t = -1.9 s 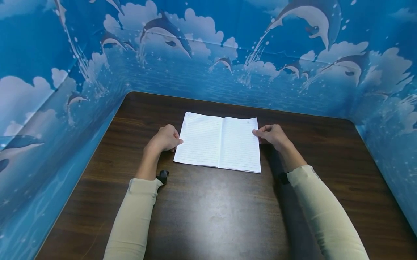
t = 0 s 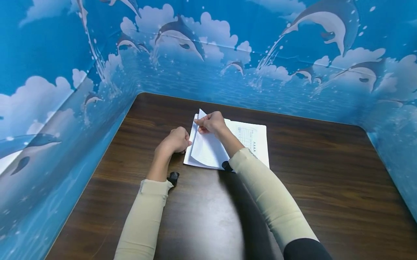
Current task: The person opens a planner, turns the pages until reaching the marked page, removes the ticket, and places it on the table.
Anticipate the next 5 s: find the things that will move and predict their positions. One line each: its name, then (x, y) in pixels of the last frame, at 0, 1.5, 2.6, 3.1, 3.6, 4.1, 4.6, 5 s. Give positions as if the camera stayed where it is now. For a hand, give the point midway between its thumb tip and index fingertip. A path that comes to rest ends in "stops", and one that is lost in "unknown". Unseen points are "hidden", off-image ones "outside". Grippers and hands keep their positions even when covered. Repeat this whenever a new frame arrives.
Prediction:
white printed paper ticket: (246, 139) (246, 139) (255, 155) (257, 152) (254, 152) (255, 150) (262, 141) (281, 140)
right hand: (192, 122) (209, 133) (234, 132) (261, 132) (263, 139) (265, 134) (275, 127) (293, 127)

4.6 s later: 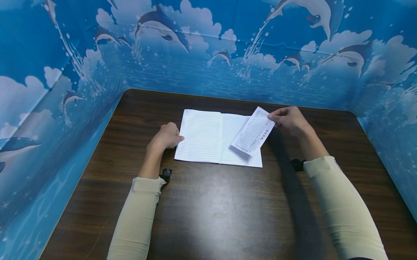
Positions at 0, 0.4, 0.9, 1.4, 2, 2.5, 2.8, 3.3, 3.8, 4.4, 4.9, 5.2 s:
lined planner notebook: (221, 138) (221, 138) (221, 138) (221, 138) (221, 138) (221, 138) (220, 139) (221, 138) (221, 139) (222, 139) (223, 138) (233, 139)
white printed paper ticket: (253, 132) (271, 130) (285, 142) (288, 146) stops
left hand: (175, 139) (174, 140) (175, 140) (175, 140) (175, 140) (175, 139) (175, 140) (175, 139) (173, 139) (179, 129) (207, 117) (229, 122)
right hand: (265, 117) (283, 116) (296, 127) (291, 130) (290, 125) (262, 125) (252, 132) (251, 133) (250, 133) (250, 133) (247, 132) (247, 132)

